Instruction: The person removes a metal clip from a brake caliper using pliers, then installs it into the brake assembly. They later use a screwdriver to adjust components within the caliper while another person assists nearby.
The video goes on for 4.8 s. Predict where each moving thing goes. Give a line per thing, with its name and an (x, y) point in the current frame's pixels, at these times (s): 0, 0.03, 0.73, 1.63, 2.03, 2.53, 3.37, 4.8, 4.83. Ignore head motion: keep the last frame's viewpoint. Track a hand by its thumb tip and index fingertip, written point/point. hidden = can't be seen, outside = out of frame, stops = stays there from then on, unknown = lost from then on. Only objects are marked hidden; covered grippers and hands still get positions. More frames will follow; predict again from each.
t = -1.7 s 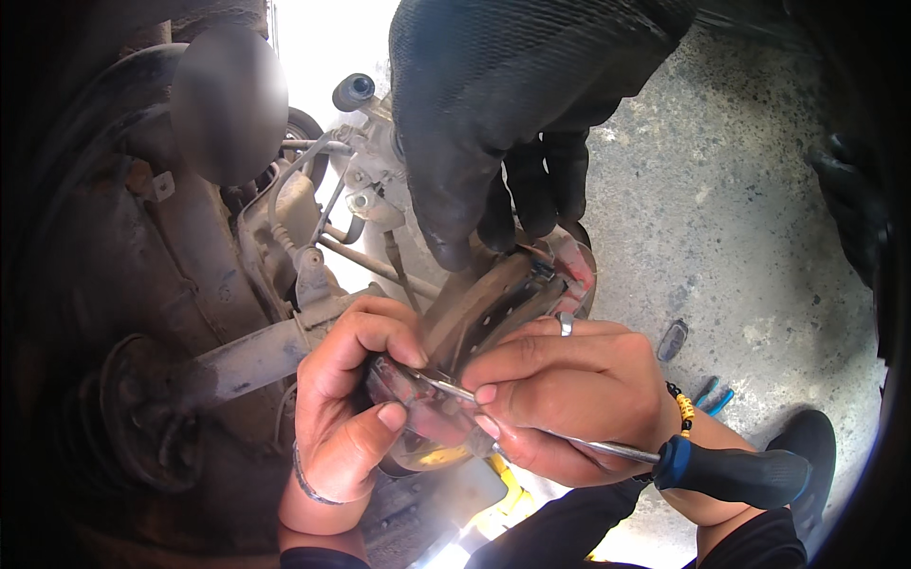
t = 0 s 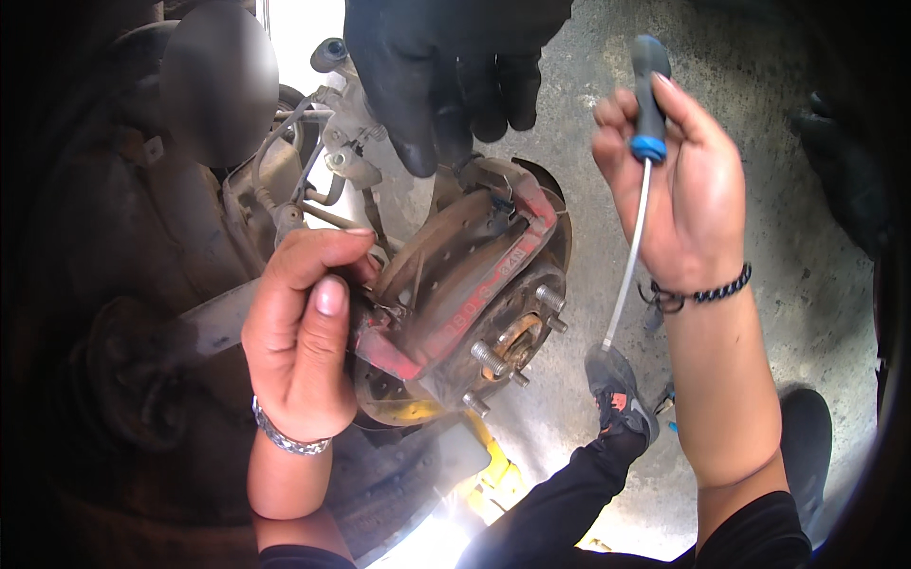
screwdriver with black and blue handle: (645, 185) (635, 180) (506, 142) (509, 164) (516, 180) (511, 179) (510, 176) (713, 350) (713, 350)
left hand: (330, 293)/(356, 240) (325, 288)/(353, 235) (333, 252)/(366, 212) (339, 259)/(360, 220) (343, 255)/(360, 219) (349, 258)/(362, 225) (347, 253)/(359, 219) (360, 164)/(387, 185) (359, 164)/(385, 185)
right hand: (662, 87)/(641, 82) (652, 72)/(636, 68) (565, 57)/(577, 31) (557, 77)/(573, 46) (577, 55)/(561, 66) (572, 50)/(570, 64) (581, 53)/(581, 68) (388, 314)/(418, 273) (392, 312)/(422, 271)

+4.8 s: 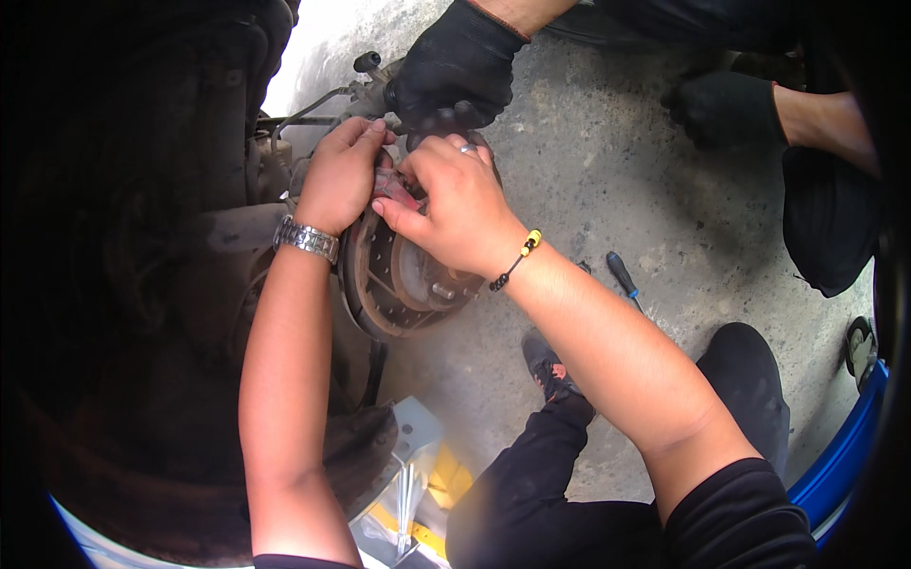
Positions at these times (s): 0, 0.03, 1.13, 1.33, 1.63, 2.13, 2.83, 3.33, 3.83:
dark brake pad: hidden hidden (574, 285) (574, 285) (570, 306) (557, 357) (547, 373) (551, 373) (542, 363)
left hand: (379, 124)/(388, 144) (379, 123)/(388, 144) (562, 358)/(557, 332) (547, 348)/(540, 336) (545, 353)/(537, 340) (520, 372)/(502, 332) (541, 400)/(524, 326) (547, 399)/(532, 362) (542, 386)/(547, 370)
right hand: (386, 211)/(408, 187) (388, 211)/(410, 187) (661, 346)/(664, 326) (602, 299)/(598, 290) (576, 279)/(572, 276) (591, 345)/(552, 361) (558, 392)/(546, 344) (558, 399)/(562, 357) (570, 384)/(551, 349)

